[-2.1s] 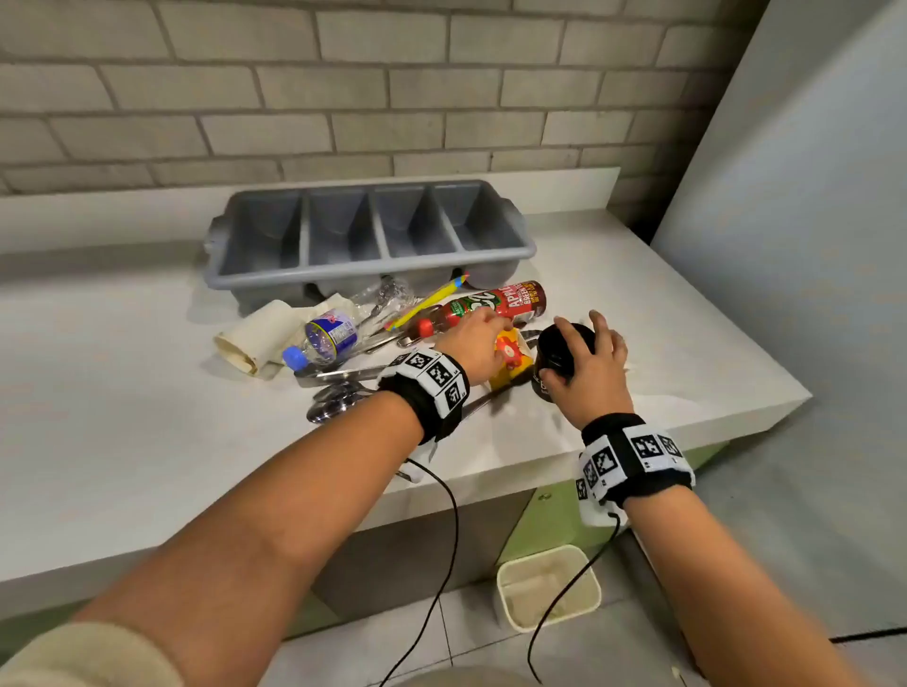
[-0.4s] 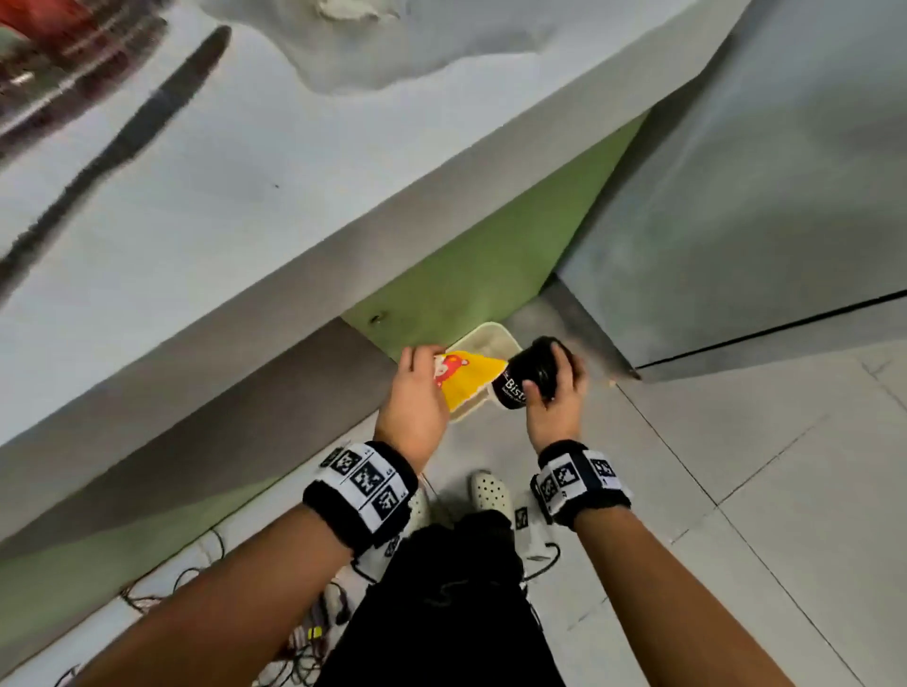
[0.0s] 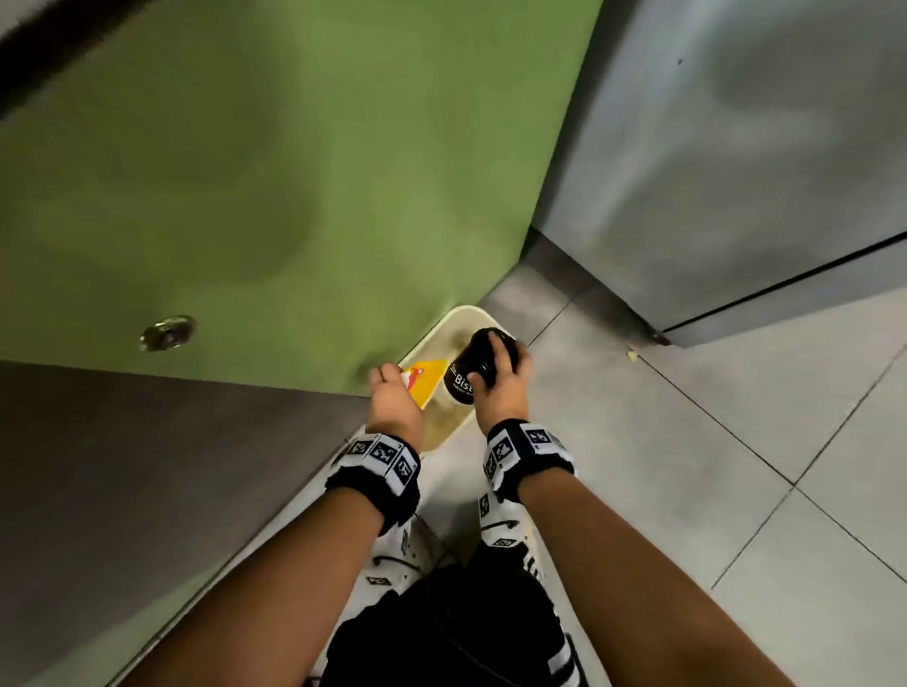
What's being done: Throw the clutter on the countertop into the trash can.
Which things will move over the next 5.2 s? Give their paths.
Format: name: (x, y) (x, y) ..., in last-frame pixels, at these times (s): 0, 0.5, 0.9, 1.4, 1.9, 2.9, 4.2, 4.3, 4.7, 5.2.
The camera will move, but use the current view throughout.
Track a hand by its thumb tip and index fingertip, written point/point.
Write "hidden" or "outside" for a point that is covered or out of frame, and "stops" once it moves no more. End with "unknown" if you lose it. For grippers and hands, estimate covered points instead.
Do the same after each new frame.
yellow snack packet: (424, 380) (435, 404) (435, 404) (435, 404) (435, 404) (435, 404) hidden hidden hidden hidden
left hand: (406, 402)/(396, 379) (426, 416)/(425, 393) unknown
right hand: (473, 377)/(491, 334) (494, 402)/(483, 378) unknown

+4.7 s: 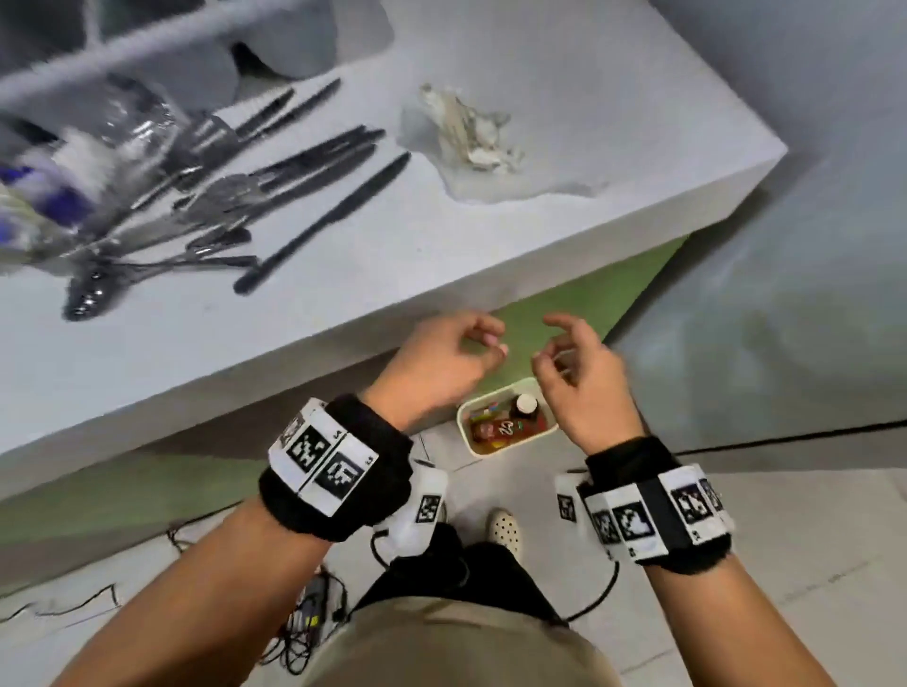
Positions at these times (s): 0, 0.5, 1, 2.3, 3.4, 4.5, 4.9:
white paper cup: outside outside outside (356, 197) (493, 390) (471, 410) (471, 410)
clear water bottle with blue cap: (64, 184) (64, 184) (50, 183) (522, 142) (530, 401) (511, 404) (511, 404)
left hand: (501, 349)/(508, 331) (36, 218)/(41, 186) outside (333, 208)/(298, 155) (501, 409)/(485, 381) (449, 302)/(447, 274) (6, 208)/(8, 187)
right hand: (537, 357)/(538, 319) (237, 230)/(216, 205) (41, 155)/outside (407, 200)/(500, 115) (514, 402)/(537, 404) (484, 267)/(471, 237) (153, 176)/(140, 160)

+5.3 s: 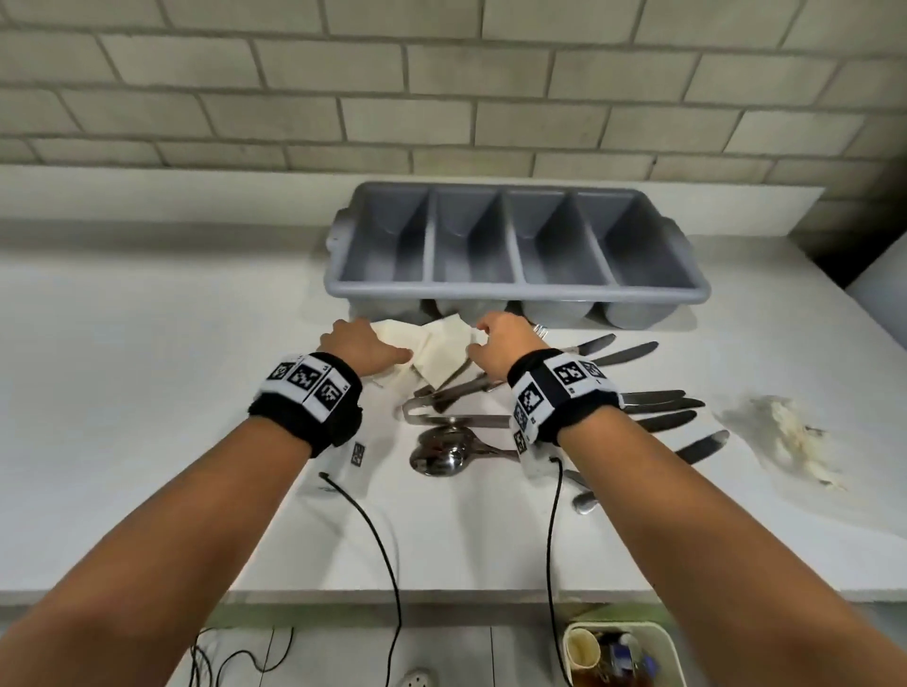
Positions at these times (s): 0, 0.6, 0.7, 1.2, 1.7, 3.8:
folded white napkin: (397, 340) (389, 332) (404, 336) (742, 506) outside outside
square white napkin: (446, 347) (438, 345) (455, 335) (819, 505) outside outside
left hand: (414, 356)/(367, 328) (404, 348)/(373, 322) (414, 339)/(398, 318) (793, 541)/(726, 436) outside unknown
right hand: (475, 345)/(479, 328) (467, 328)/(470, 316) (490, 321)/(488, 308) (828, 512)/(869, 463) outside unknown

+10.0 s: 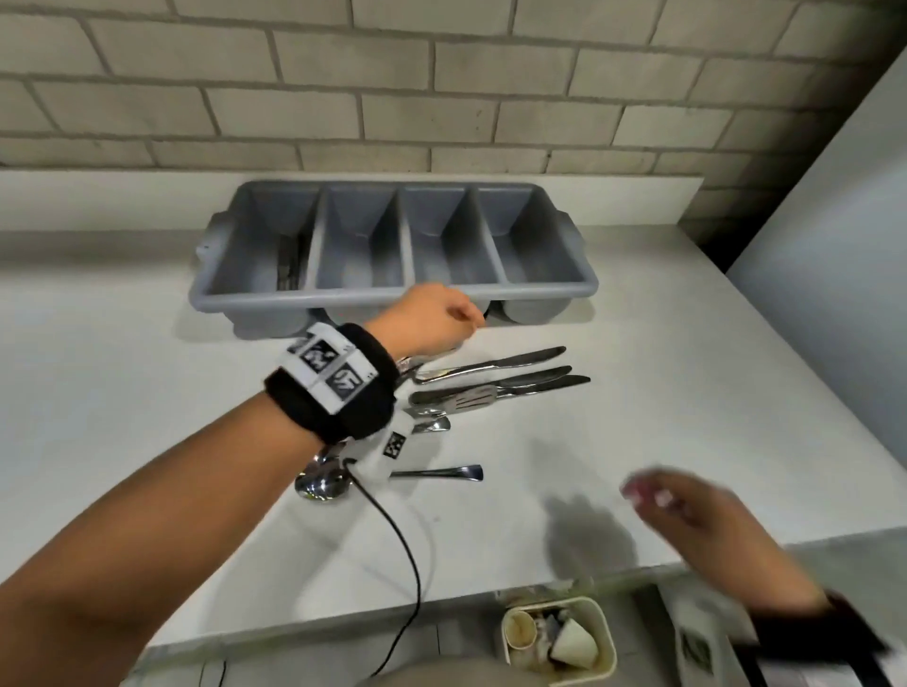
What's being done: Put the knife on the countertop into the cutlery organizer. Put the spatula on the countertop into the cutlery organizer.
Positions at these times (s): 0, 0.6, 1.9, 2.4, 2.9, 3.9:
pair of table knives: (492, 364) (516, 361) hidden hidden (294, 265) (294, 265)

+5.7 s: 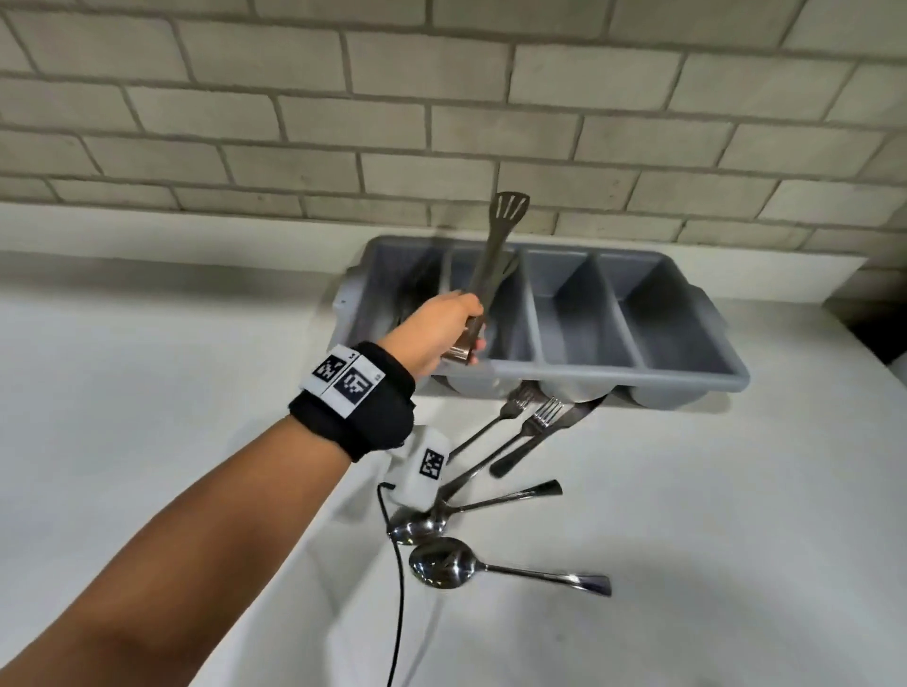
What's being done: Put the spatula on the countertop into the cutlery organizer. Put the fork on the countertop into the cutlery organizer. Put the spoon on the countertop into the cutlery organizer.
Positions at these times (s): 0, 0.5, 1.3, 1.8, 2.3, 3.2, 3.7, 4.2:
steel table knife: (548, 431) (548, 431) (548, 431) (548, 431) (519, 446) (582, 496) stops
pair of steel forks: (499, 432) (499, 432) (499, 432) (490, 439) (489, 433) hidden hidden (557, 322)

